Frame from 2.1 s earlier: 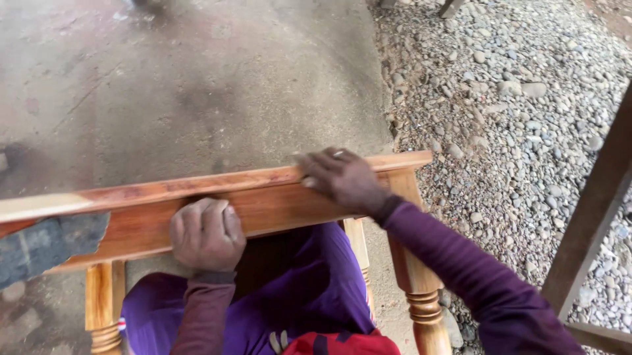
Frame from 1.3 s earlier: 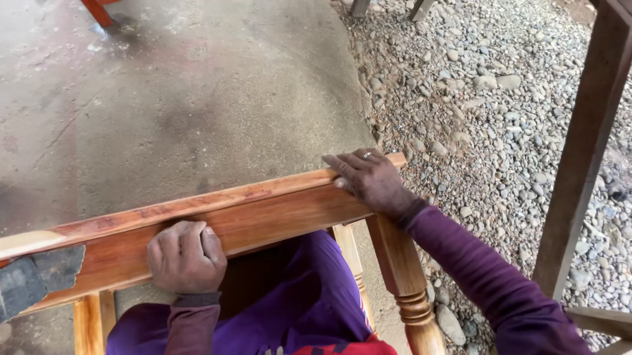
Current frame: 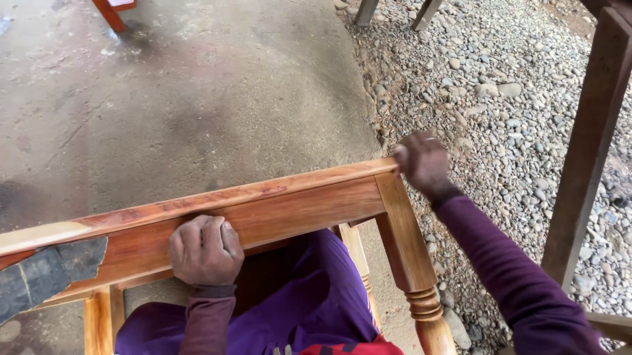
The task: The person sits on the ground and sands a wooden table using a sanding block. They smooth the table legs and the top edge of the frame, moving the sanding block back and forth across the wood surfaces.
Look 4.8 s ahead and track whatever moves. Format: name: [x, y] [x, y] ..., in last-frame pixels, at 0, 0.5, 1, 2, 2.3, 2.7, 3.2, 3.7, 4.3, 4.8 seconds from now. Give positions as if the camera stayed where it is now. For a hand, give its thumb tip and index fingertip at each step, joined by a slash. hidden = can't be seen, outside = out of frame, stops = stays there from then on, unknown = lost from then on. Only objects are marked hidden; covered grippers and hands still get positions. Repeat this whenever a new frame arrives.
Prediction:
right hand: [396, 147]/[402, 151] [384, 152]/[392, 156] [345, 162]/[355, 160] [377, 151]/[384, 153] [393, 147]/[399, 154] [322, 165]/[331, 161] [366, 156]/[373, 155] [390, 157]/[387, 159] [386, 175]/[379, 152] [372, 184]/[368, 161]

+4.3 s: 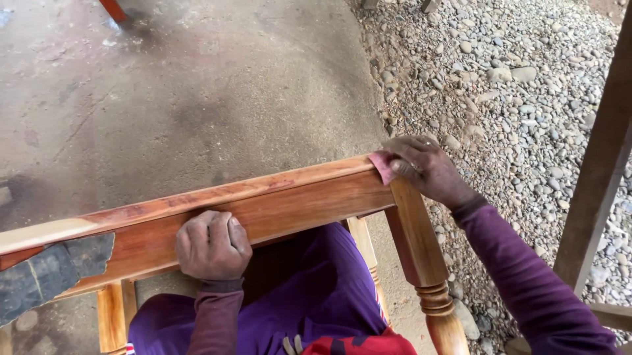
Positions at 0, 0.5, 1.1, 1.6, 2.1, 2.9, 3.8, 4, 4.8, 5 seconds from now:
small pink sandpaper piece: [383, 166] [378, 169] [411, 165] [394, 170] [393, 171] [418, 160] [411, 165] [391, 171] [394, 171] [429, 156]
right hand: [392, 167]/[385, 143] [378, 175]/[373, 152] [409, 159]/[407, 148] [396, 159]/[393, 153] [395, 161]/[394, 153] [425, 147]/[424, 145] [415, 158]/[419, 151] [394, 163]/[399, 159] [402, 162]/[408, 160] [435, 148]/[433, 150]

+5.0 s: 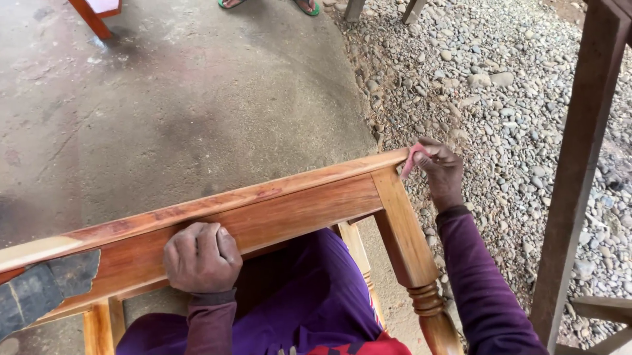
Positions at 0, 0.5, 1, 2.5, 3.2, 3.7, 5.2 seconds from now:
small pink sandpaper piece: [413, 160] [392, 164] [386, 169] [310, 184] [214, 232] [214, 231] [210, 208]
left hand: [217, 227]/[215, 225] [217, 229]/[214, 226] [217, 228]/[215, 227] [216, 227]/[212, 227] [205, 234]/[212, 248] [206, 233]/[210, 251] [200, 202]/[211, 197]
right hand: [418, 152]/[417, 154] [399, 154]/[404, 153] [380, 158]/[382, 154] [308, 175]/[307, 174] [362, 175]/[373, 149] [306, 190]/[300, 168] [339, 147]/[346, 154]

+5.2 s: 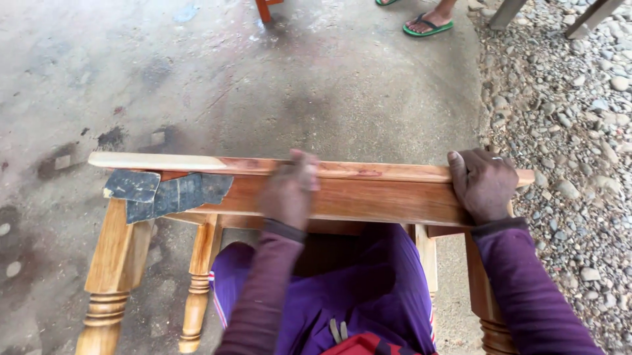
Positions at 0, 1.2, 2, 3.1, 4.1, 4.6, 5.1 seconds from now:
small pink sandpaper piece: [312, 172] [346, 172] [435, 170] [245, 170] [372, 173] [439, 185] [327, 177]
left hand: [306, 163]/[316, 162] [339, 160]/[343, 162] [424, 168]/[423, 164] [245, 157]/[247, 157] [362, 158]/[368, 167] [430, 176]/[425, 174] [331, 166]/[331, 173]
right hand: [452, 151]/[457, 161] [480, 146]/[481, 159] [480, 148]/[483, 167] [479, 153]/[482, 165] [474, 141]/[478, 163] [510, 149]/[503, 153] [517, 154]/[512, 151]

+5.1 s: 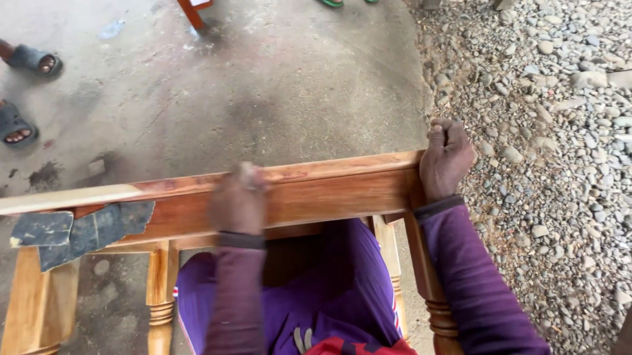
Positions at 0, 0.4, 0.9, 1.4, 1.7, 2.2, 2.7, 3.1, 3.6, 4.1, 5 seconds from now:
small pink sandpaper piece: [261, 178] [387, 168] [415, 159] [406, 159] [401, 159] [391, 162] [380, 165] [330, 175] [143, 191] [298, 167] hidden
left hand: [261, 166]/[265, 173] [378, 163]/[372, 164] [415, 162]/[402, 158] [454, 150]/[439, 157] [410, 155]/[399, 161] [408, 163]/[404, 160] outside/[9, 307] [17, 295]/[32, 305] [24, 293]/[35, 298] [29, 299]/[41, 306] [38, 305]/[47, 307]
right hand: [440, 126]/[435, 123] [454, 130]/[444, 128] [459, 129]/[447, 126] [461, 143]/[453, 139] [483, 149]/[461, 138] [431, 128]/[426, 127] [386, 168]/[383, 149] [330, 179]/[325, 164] [151, 190]/[138, 175] [297, 168]/[290, 153] [289, 171]/[292, 150]

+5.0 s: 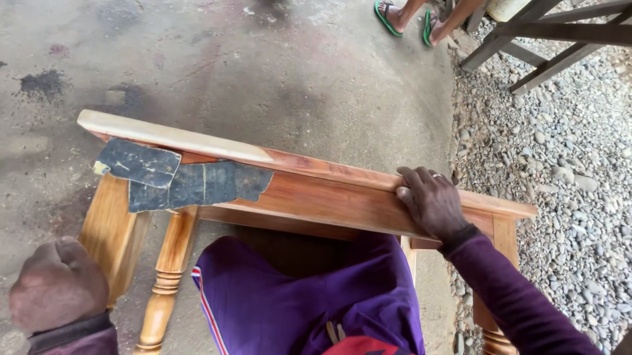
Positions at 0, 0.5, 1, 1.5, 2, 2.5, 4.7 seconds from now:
left hand: [62, 255]/[65, 260] [70, 242]/[74, 260] [78, 245]/[85, 261] [76, 244]/[78, 256] [84, 245]/[87, 259] [81, 236]/[83, 247] [95, 208]/[94, 220]
right hand: [397, 189]/[401, 170] [282, 168]/[289, 155] [440, 198]/[443, 180] [258, 171]/[269, 138] [445, 191]/[452, 181] [312, 183]/[331, 147] [508, 214]/[506, 200]

